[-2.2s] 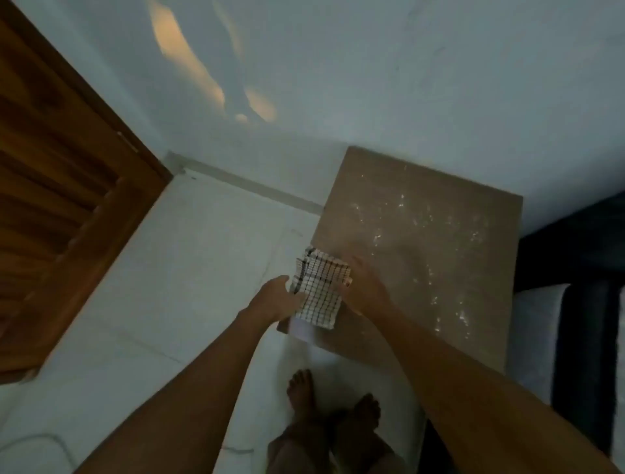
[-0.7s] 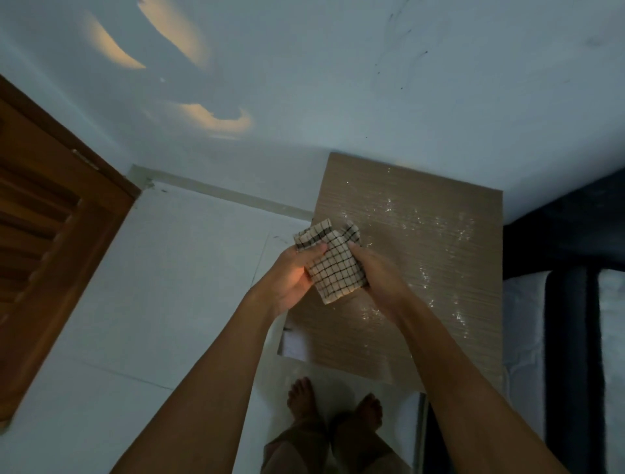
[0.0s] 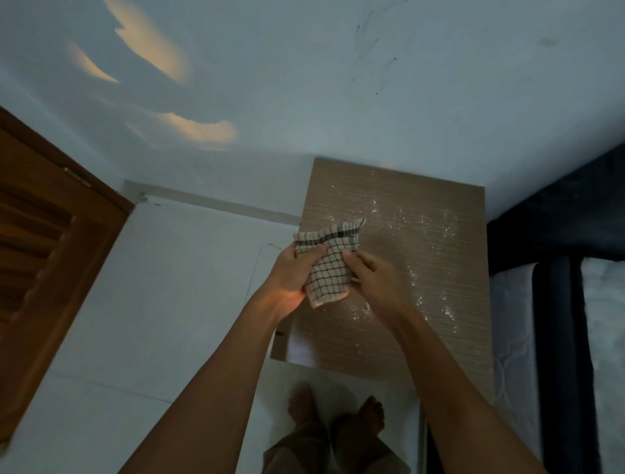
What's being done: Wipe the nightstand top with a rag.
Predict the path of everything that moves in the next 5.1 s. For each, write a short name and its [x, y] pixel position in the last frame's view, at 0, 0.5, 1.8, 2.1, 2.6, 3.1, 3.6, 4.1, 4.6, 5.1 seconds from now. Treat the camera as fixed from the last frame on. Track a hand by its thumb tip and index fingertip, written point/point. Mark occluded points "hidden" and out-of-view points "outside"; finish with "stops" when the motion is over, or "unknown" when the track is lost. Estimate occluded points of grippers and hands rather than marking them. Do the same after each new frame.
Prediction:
checkered rag: [327, 264] [337, 265] [336, 171] [321, 219] [347, 244] [360, 174] [346, 271] [420, 196] [398, 189] [378, 289]
left hand: [326, 248]/[326, 244] [332, 255]/[332, 260] [306, 237]/[301, 233] [304, 238]/[300, 235] [311, 228]/[300, 217] [328, 227]/[307, 202] [327, 226]/[307, 202] [362, 235]/[347, 203] stops
right hand: [348, 253]/[336, 253] [351, 257]/[343, 256] [344, 178]/[338, 164] [330, 222]/[320, 211] [356, 246]/[346, 237] [371, 176]/[361, 174] [355, 279]/[347, 262] [426, 206]/[421, 210] [409, 194]/[399, 186] [388, 295]/[377, 274]

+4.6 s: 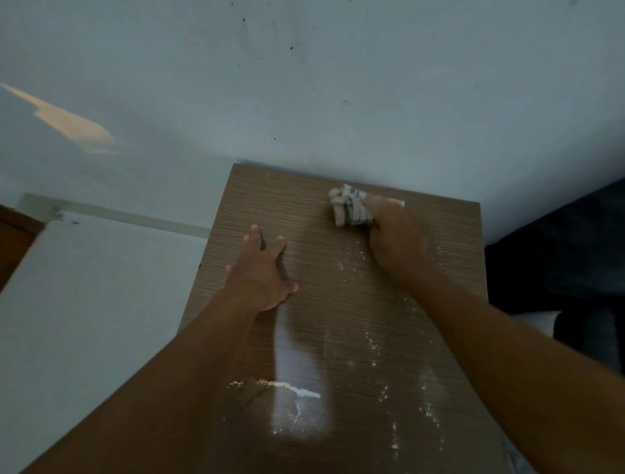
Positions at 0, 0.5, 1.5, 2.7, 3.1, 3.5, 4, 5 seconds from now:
checkered rag: [353, 207] [308, 388] [364, 319] [427, 241] [382, 383] [491, 390] [362, 439] [335, 462]
left hand: [298, 284]/[280, 233] [299, 284]/[280, 234] [328, 286]/[314, 228] [344, 300]/[330, 240] [344, 310]/[330, 252] [329, 330]/[322, 272] [324, 333]/[321, 275] [322, 342]/[320, 282]
right hand: [370, 215]/[356, 203] [327, 395]/[307, 360] [380, 334]/[372, 306] [447, 258]/[437, 232] [404, 404]/[392, 365] [500, 431]/[505, 389] outside/[382, 437] outside/[371, 465]

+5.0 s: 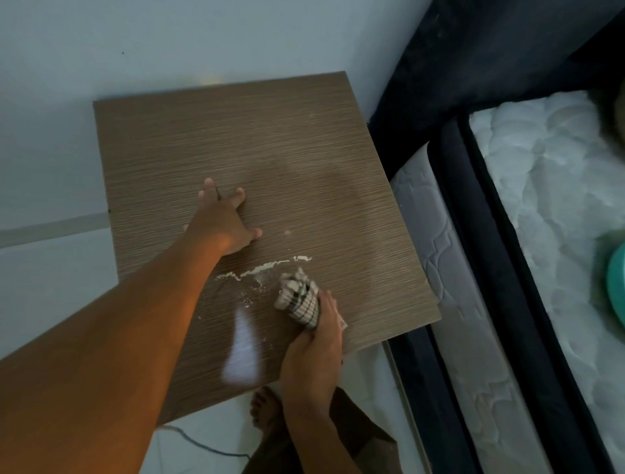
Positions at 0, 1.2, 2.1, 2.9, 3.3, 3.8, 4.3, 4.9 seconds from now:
checkered rag: [301, 298] [278, 237] [248, 256] [212, 330] [204, 306] [128, 324] [253, 369] [279, 305]
left hand: [260, 230]/[238, 186] [221, 230]/[204, 206] [140, 274]/[119, 249] [128, 335]/[133, 331] [128, 335]/[131, 331] [123, 350]/[134, 348] [207, 324]/[132, 308] [211, 326]/[130, 305]
right hand: [318, 325]/[327, 286] [310, 250]/[286, 216] [276, 260]/[245, 240] [235, 318]/[200, 312] [230, 296]/[194, 281] [152, 305]/[121, 304] [262, 355]/[234, 344] [309, 327]/[289, 291]

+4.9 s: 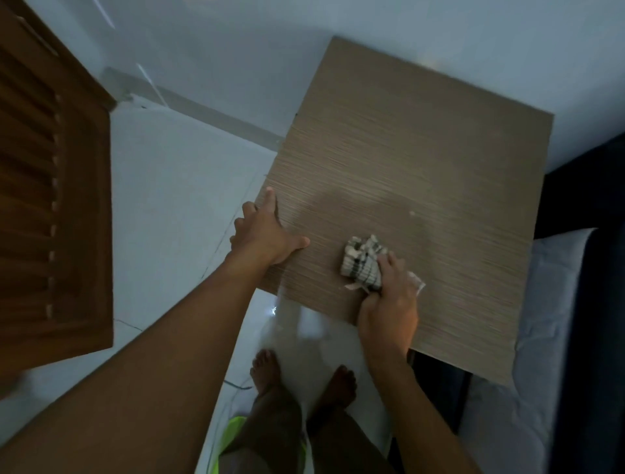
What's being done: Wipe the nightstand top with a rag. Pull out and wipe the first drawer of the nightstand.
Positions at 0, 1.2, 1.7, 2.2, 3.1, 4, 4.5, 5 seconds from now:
checkered rag: [367, 264] [300, 261] [218, 296] [342, 140] [260, 303] [470, 408] [432, 377] [343, 332]
first wooden drawer: hidden hidden hidden [338, 318] [338, 318] [348, 328] [333, 327] [336, 327]
left hand: [310, 240]/[267, 186] [251, 197]/[254, 208] [255, 207]/[253, 218] [275, 185]/[269, 189] [236, 237]/[243, 238] [251, 276]/[247, 270] [236, 284]/[235, 281] [233, 291]/[231, 289]
right hand: [379, 299]/[383, 258] [300, 298]/[319, 259] [242, 304]/[230, 279] [354, 160]/[342, 138] [285, 311]/[263, 291] [465, 427]/[474, 407] [439, 397]/[431, 381] [355, 352]/[356, 334]

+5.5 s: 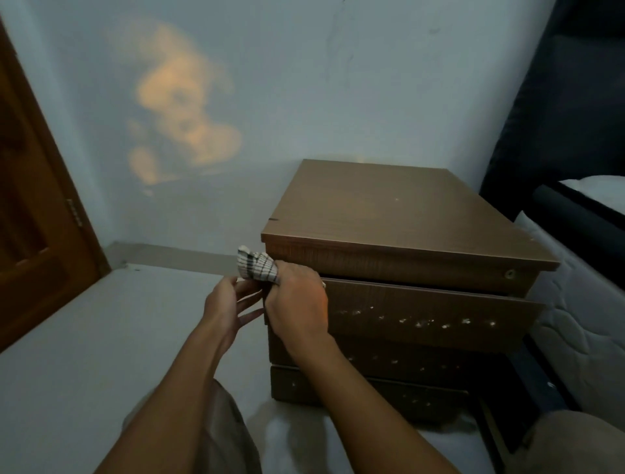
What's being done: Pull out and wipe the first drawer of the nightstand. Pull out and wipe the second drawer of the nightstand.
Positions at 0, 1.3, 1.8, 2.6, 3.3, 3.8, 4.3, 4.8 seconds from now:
checkered rag: [258, 266] [328, 256] [492, 302] [430, 305] [234, 336] [326, 308] [313, 342] [399, 353]
first wooden drawer: [395, 315] [402, 315] [386, 307] stops
second wooden drawer: [386, 360] [386, 360] [386, 360] [386, 360] [386, 360] [386, 360] [386, 360] [371, 358]
left hand: [236, 278]/[256, 276] [269, 275]/[265, 277] [270, 266]/[267, 271] [270, 266]/[265, 271] [258, 265]/[267, 278] [264, 263]/[263, 272] [261, 305]/[272, 315] [277, 320]/[276, 329]
right hand: [275, 277]/[273, 263] [337, 261]/[322, 252] [478, 315]/[490, 303] [406, 318]/[446, 300] [249, 349]/[245, 312] [310, 325]/[341, 303] [316, 342]/[309, 335] [402, 351]/[395, 345]

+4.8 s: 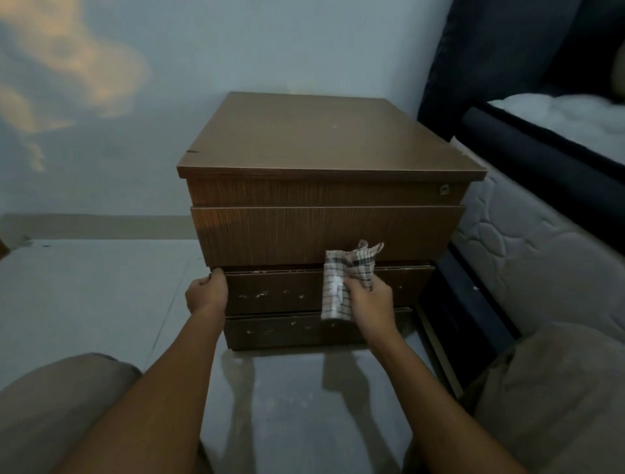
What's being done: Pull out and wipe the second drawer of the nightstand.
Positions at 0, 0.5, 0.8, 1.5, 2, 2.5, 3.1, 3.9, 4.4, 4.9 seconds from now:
checkered rag: [347, 280] [452, 254] [414, 268] [305, 282] [194, 287] [203, 255] [166, 286] [277, 260] [383, 296] [439, 291]
second wooden drawer: [320, 290] [325, 306] [322, 305] [320, 308] [331, 305] [331, 306] [336, 303] [333, 290] [324, 290] [324, 290]
left hand: [218, 269]/[219, 279] [212, 284]/[210, 295] [213, 286]/[212, 292] [207, 286]/[211, 297] [182, 305]/[203, 297] [177, 313]/[211, 300] [175, 304]/[202, 298] [211, 274]/[213, 281] [216, 272]/[219, 280] [217, 273]/[214, 279]
right hand: [350, 277]/[343, 273] [456, 276]/[456, 264] [427, 289]/[413, 289] [317, 294]/[313, 280] [209, 298]/[206, 285] [211, 268]/[199, 256] [183, 293]/[174, 289] [276, 257]/[272, 249] [373, 303]/[385, 293] [427, 293]/[436, 291]

